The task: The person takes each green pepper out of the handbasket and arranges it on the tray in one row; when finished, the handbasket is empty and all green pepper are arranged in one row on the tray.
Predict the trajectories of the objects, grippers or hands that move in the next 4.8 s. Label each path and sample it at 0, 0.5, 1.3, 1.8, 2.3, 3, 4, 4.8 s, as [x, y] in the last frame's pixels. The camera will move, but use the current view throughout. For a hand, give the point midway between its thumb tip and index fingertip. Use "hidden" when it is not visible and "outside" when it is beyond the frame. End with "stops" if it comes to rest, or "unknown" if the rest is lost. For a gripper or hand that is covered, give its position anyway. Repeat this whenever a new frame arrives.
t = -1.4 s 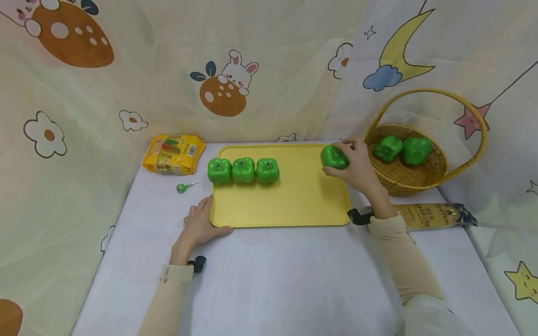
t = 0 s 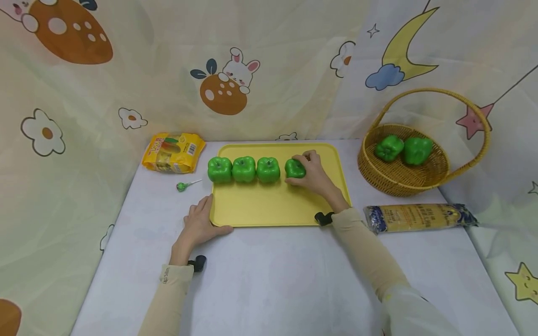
right hand: [291, 170] [288, 168] [285, 168] [285, 167] [286, 167] [301, 156] [359, 136] [402, 118]

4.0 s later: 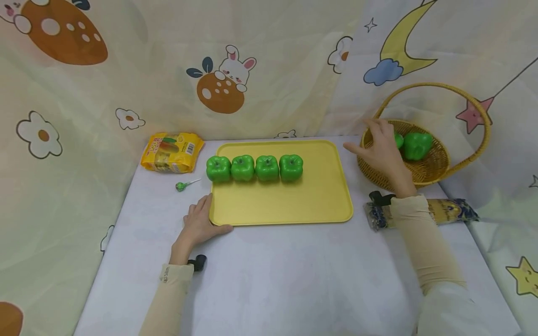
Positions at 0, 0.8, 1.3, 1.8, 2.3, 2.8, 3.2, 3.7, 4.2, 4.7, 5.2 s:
green bell pepper: [418, 146] [418, 146] [418, 146] [418, 146] [418, 146] [414, 145] [413, 145] [416, 147] [418, 143] [418, 134] [411, 131]
right hand: [357, 132] [401, 114] [414, 118] [416, 121] [418, 125] [417, 129] [417, 131] [420, 136] [425, 129] [425, 123] [417, 121]

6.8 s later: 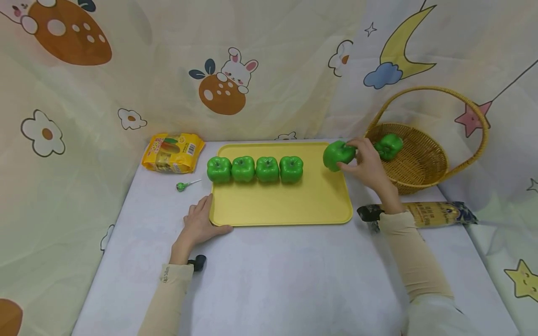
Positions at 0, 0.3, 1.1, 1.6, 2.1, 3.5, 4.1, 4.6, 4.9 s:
green bell pepper: [339, 156] [329, 163] [319, 171] [316, 171] stops
right hand: [346, 155] [336, 161] [325, 172] [321, 171] [320, 170] [353, 151] [382, 130] [389, 135] [390, 140]

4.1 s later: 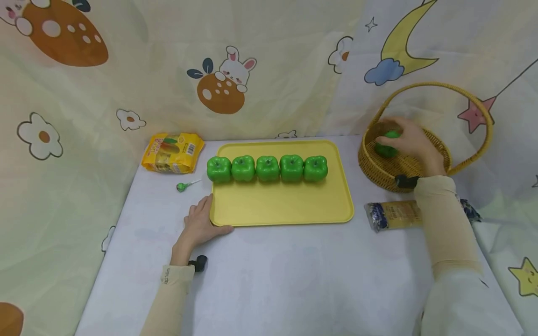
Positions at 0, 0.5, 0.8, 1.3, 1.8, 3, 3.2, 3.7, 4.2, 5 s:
green bell pepper: [388, 144] [388, 144] [388, 145] [388, 145] [387, 144] [392, 142] [391, 139] [388, 138] [388, 136] [368, 144]
right hand: [383, 128] [390, 133] [391, 137] [392, 143] [389, 143] [397, 139] [396, 137] [390, 134] [393, 131] [378, 143]

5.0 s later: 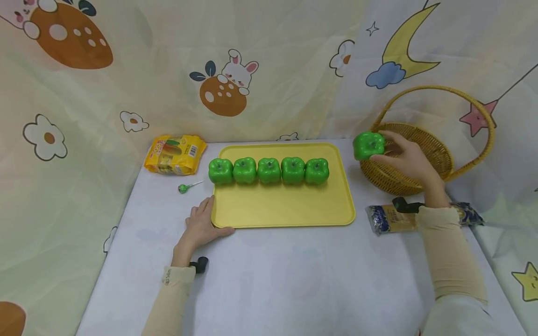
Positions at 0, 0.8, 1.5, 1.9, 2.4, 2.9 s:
green bell pepper: [369, 147] [357, 161] [344, 168] stops
right hand: [379, 146] [367, 161] [352, 167] [349, 168] stops

